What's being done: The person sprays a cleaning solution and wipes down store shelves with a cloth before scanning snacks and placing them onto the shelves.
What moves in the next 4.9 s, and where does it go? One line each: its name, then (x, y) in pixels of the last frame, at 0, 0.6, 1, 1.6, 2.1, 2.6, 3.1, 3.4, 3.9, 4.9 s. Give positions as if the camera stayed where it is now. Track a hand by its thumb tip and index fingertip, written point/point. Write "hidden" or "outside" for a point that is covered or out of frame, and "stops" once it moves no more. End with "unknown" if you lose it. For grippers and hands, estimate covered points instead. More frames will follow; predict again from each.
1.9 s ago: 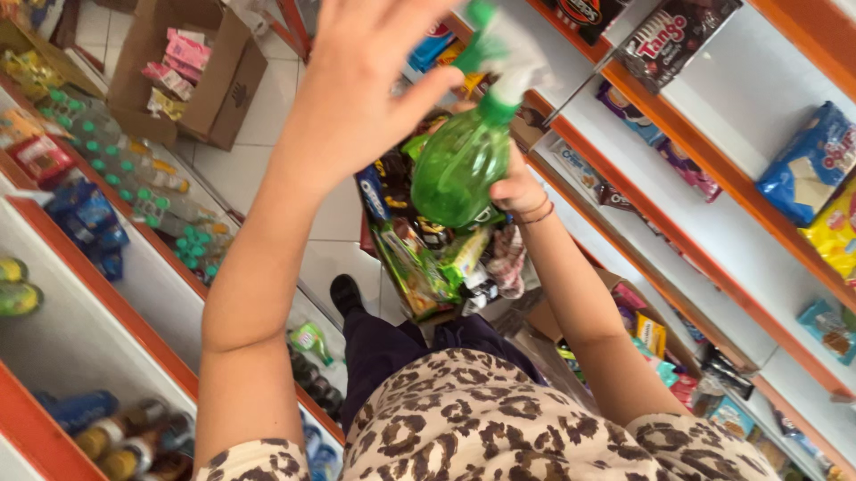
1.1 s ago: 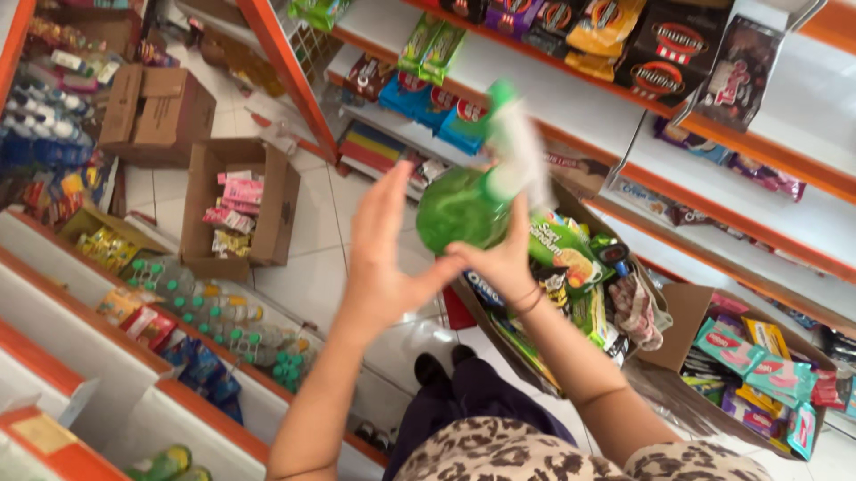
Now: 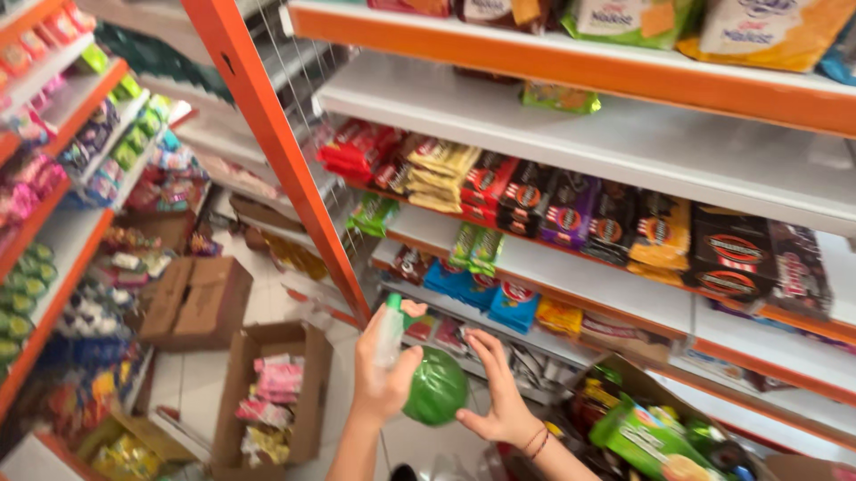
green spray bottle: (421, 374) (364, 180) (370, 71) (441, 80) (561, 102) (757, 138) (626, 275) (579, 311) (573, 380) (585, 457)
left hand: (419, 358)/(420, 319) (338, 98)/(334, 80) outside outside (626, 8)/(620, 5) outside (697, 237)/(695, 211) (631, 275)/(638, 250) (577, 378)/(610, 341) (643, 473)/(655, 433)
right hand: (457, 411)/(470, 338) (341, 231)/(377, 153) (349, 119)/(397, 55) (410, 127)/(481, 93) (514, 150)/(608, 123) (670, 179)/(808, 169) (565, 286)/(642, 292) (530, 315)/(603, 320) (535, 376)/(590, 392) outside

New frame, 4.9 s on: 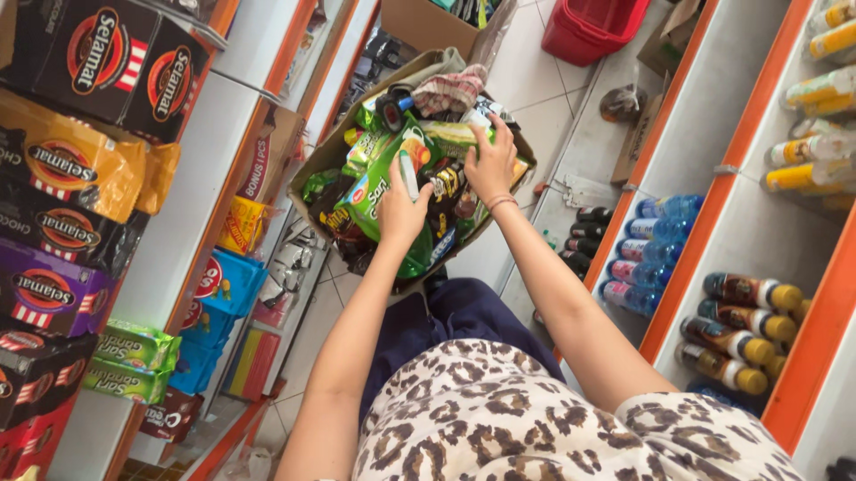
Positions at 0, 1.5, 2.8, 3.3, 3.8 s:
green spray bottle: (413, 227) (435, 243) (435, 243) (435, 243) hidden
olive green cloth: (439, 67) (472, 44) (309, 250) outside hidden
left hand: (430, 184)/(395, 155) (441, 87)/(442, 82) (280, 291)/(254, 269) outside unknown
right hand: (472, 151)/(473, 124) (461, 201)/(470, 151) (363, 166)/(277, 148) outside unknown

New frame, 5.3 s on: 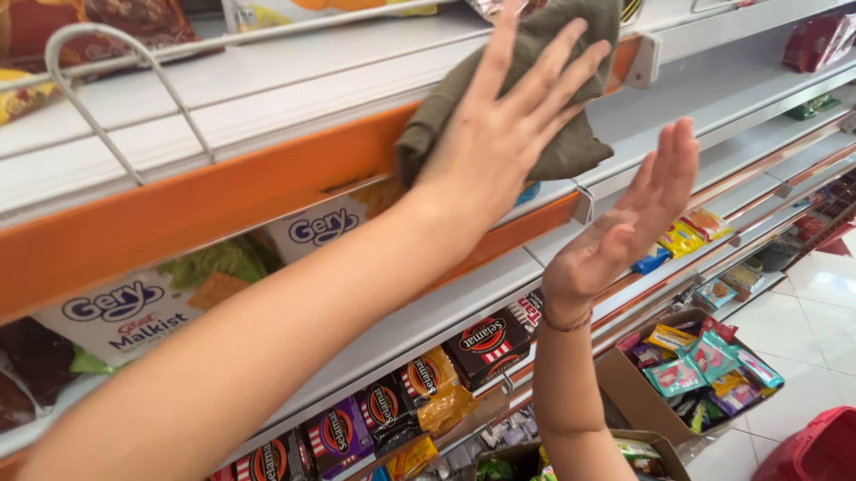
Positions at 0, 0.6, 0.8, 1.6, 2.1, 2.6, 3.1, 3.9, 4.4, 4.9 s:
olive green cloth: (522, 100) (257, 167) outside outside outside hidden hidden hidden outside (198, 203)
left hand: (525, 155)/(580, 92) (320, 225)/(341, 164) (104, 281)/(69, 195) outside outside outside unknown
right hand: (626, 223)/(685, 150) (472, 230)/(520, 142) (410, 242)/(448, 137) (68, 264)/(51, 139) outside outside outside outside outside/(20, 348) (425, 353)/(454, 251)

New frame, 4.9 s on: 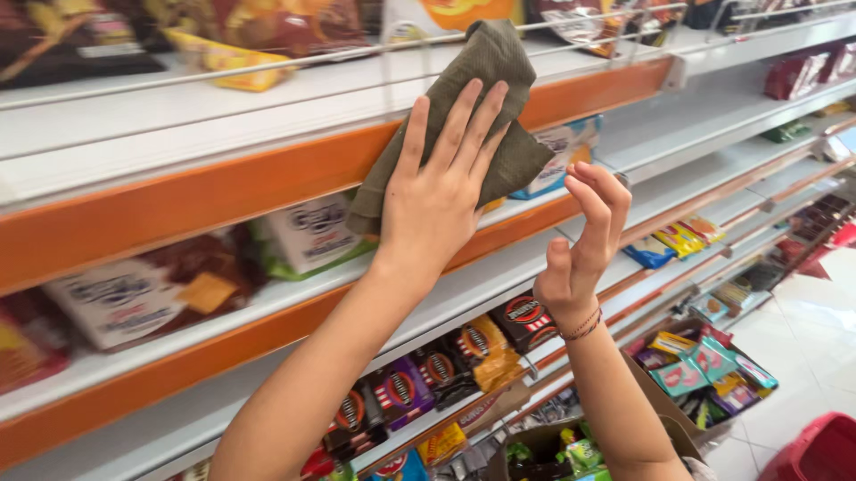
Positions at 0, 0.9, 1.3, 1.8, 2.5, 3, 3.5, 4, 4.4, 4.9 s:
green spray bottle: hidden hidden outside outside outside outside outside outside (612, 440) (528, 407)
olive green cloth: (461, 127) (697, 110) (732, 291) (619, 479) outside outside stops
red and white checkered cloth: hidden (689, 427) (689, 427) (689, 427) (629, 464) (654, 460) (589, 431) (550, 417) (521, 411) (496, 413)
left hand: (467, 178)/(498, 111) (695, 139)/(735, 77) (694, 280)/(693, 232) (603, 458)/(607, 449) (570, 480)/(571, 452) (623, 471)/(606, 422) (558, 432)/(557, 408) (525, 421)/(519, 396) (496, 416)/(487, 389) (483, 426)/(475, 393)
right hand: (560, 233)/(570, 178) (684, 225)/(693, 186) (715, 326)/(697, 281) outside/(637, 477) outside outside outside outside (601, 462)/(623, 430) (538, 429)/(518, 397)

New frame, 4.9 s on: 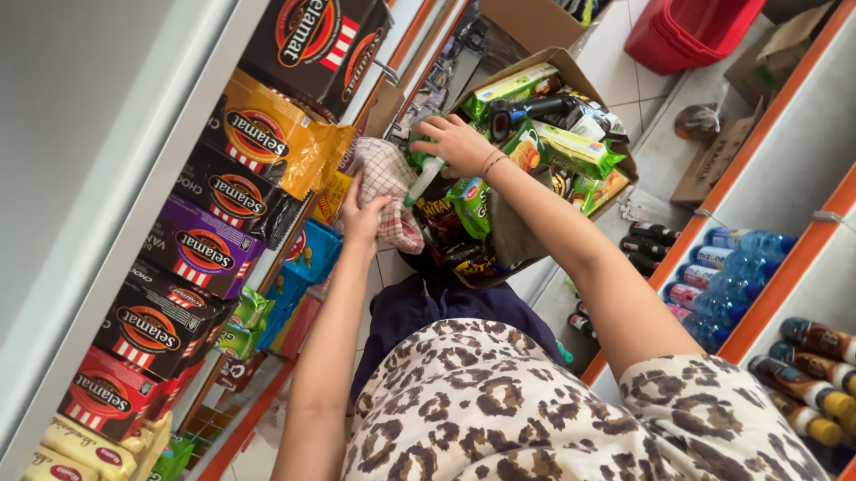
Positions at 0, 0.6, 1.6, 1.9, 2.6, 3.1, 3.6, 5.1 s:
green spray bottle: (424, 160) (418, 172) hidden hidden hidden hidden hidden outside
red and white checkered cloth: (385, 190) (377, 196) (368, 180) (338, 248) (195, 402) (35, 446) outside hidden
left hand: (387, 199)/(366, 166) (382, 206)/(361, 176) (345, 207)/(299, 175) (305, 252)/(323, 208) (191, 419)/(173, 364) outside outside unknown
right hand: (446, 173)/(411, 151) (440, 179)/(412, 170) (409, 159)/(377, 131) (356, 170)/(323, 163) (250, 299)/(202, 249) (105, 297)/(135, 286) (41, 442)/outside unknown

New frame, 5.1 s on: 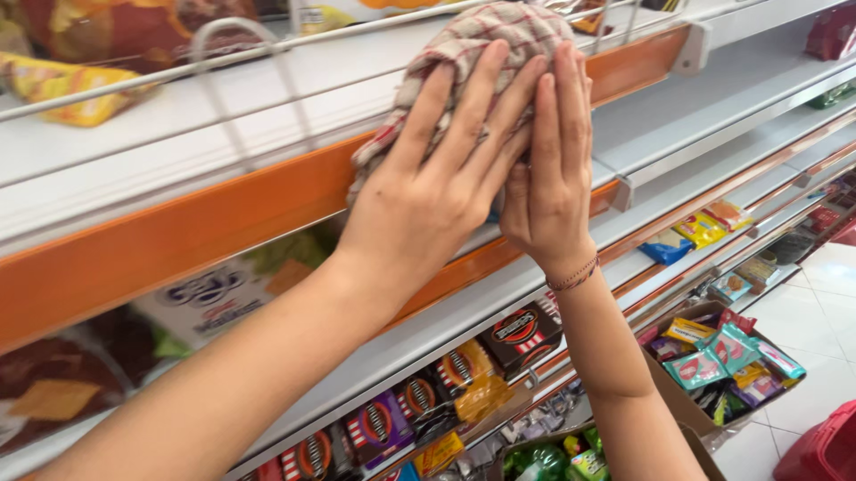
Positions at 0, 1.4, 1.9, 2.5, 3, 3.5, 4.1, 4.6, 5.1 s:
red and white checkered cloth: (468, 80) (365, 174) (463, 172) (638, 99) (647, 93) (300, 261) outside outside hidden
left hand: (490, 156)/(518, 89) (344, 228)/(374, 156) (420, 189)/(433, 146) (599, 105)/(601, 90) (589, 123)/(602, 80) (204, 354)/(249, 212) outside outside unknown
right hand: (515, 153)/(545, 76) (515, 154)/(569, 109) (548, 125)/(580, 119) (654, 133)/(711, 105) (692, 181)/(719, 146) (529, 209)/(547, 166) (275, 266)/(251, 221) (97, 301)/(36, 272) outside

